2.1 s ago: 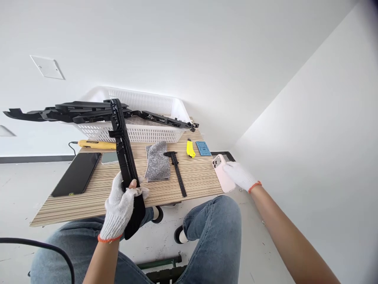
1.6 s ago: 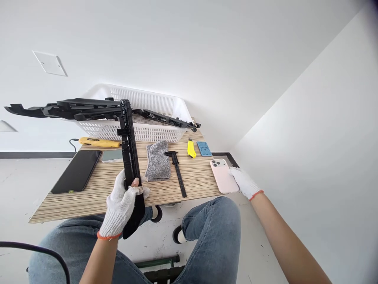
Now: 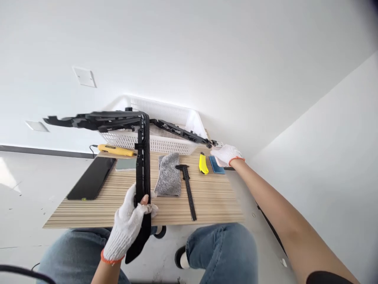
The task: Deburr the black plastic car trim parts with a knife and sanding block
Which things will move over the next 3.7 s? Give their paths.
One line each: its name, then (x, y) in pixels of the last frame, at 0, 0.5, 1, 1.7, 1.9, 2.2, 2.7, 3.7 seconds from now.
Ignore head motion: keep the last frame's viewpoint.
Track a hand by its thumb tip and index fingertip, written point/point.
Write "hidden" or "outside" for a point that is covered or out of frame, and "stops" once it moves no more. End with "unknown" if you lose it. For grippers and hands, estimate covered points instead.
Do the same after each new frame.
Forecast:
long black plastic car trim part: (143, 181) (142, 179) (141, 179) (141, 181) (140, 181) (152, 197) (157, 208) (154, 217)
pink smartphone: (220, 159) hidden hidden (213, 150) stops
black caliper: (188, 189) (188, 189) (188, 189) (188, 189) (192, 185) (205, 180) (211, 186) (179, 185)
left hand: (149, 199)/(144, 188) (146, 199)/(141, 188) (146, 200)/(142, 186) (150, 199)/(143, 189) (151, 205)/(143, 192) (160, 221)/(154, 206) (164, 228)/(159, 214) (159, 249)/(157, 223)

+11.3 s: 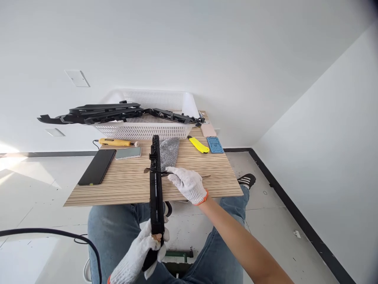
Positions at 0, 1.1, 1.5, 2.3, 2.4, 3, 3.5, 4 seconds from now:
long black plastic car trim part: (157, 197) (164, 181) (166, 179) (157, 159) (157, 158) (167, 149) (154, 146) (151, 147)
black caliper: (168, 174) (183, 170) (184, 170) (176, 167) (176, 168) (174, 164) (169, 163) (168, 164)
left hand: (161, 241)/(166, 219) (164, 239)/(172, 218) (167, 223)/(173, 205) (160, 195)/(161, 170) (160, 194)/(162, 172) (157, 188)/(151, 170) (152, 185)/(150, 180) (154, 189)/(150, 184)
right hand: (168, 176)/(165, 170) (189, 157)/(192, 139) (190, 162)/(187, 151) (182, 162)/(169, 148) (182, 162)/(169, 150) (180, 156)/(173, 144) (174, 155)/(169, 144) (174, 157)/(166, 143)

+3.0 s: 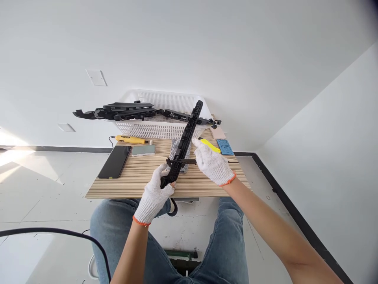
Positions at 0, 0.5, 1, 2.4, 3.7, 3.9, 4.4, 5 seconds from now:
long black plastic car trim part: (184, 147) (172, 143) (170, 145) (175, 144) (175, 145) (176, 146) (176, 146) (174, 144)
black caliper: (191, 162) (186, 160) (186, 161) (187, 165) (189, 139) (190, 139) (192, 143) (214, 151)
left hand: (175, 183)/(167, 167) (171, 180)/(167, 176) (174, 183)/(168, 179) (174, 183)/(167, 182) (174, 184)/(167, 183) (174, 185)/(167, 183) (174, 185)/(167, 183) (173, 183)/(164, 180)
right hand: (198, 154)/(190, 143) (192, 153)/(186, 142) (192, 154)/(184, 141) (191, 153)/(189, 147) (195, 130)/(200, 116) (197, 129)/(200, 116) (197, 133)/(199, 119) (219, 148)/(219, 149)

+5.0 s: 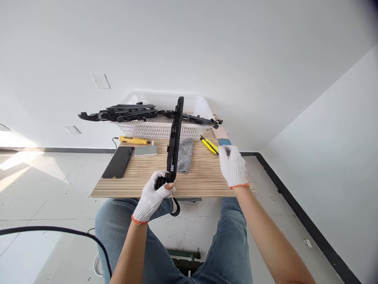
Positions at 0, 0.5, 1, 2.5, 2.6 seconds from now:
long black plastic car trim part: (175, 144) (173, 143) (172, 136) (168, 133) (168, 133)
black caliper: (215, 151) (205, 165) stops
bright yellow utility knife: (210, 146) (207, 144) (216, 167) (185, 179) (185, 181)
left hand: (174, 182)/(166, 180) (170, 181)/(165, 179) (152, 164)/(166, 164) (159, 168)/(163, 165) (160, 168)/(165, 164)
right hand: (221, 148)/(221, 148) (208, 149)/(208, 142) (218, 170)/(212, 161) (183, 188)/(183, 182) (183, 189)/(183, 182)

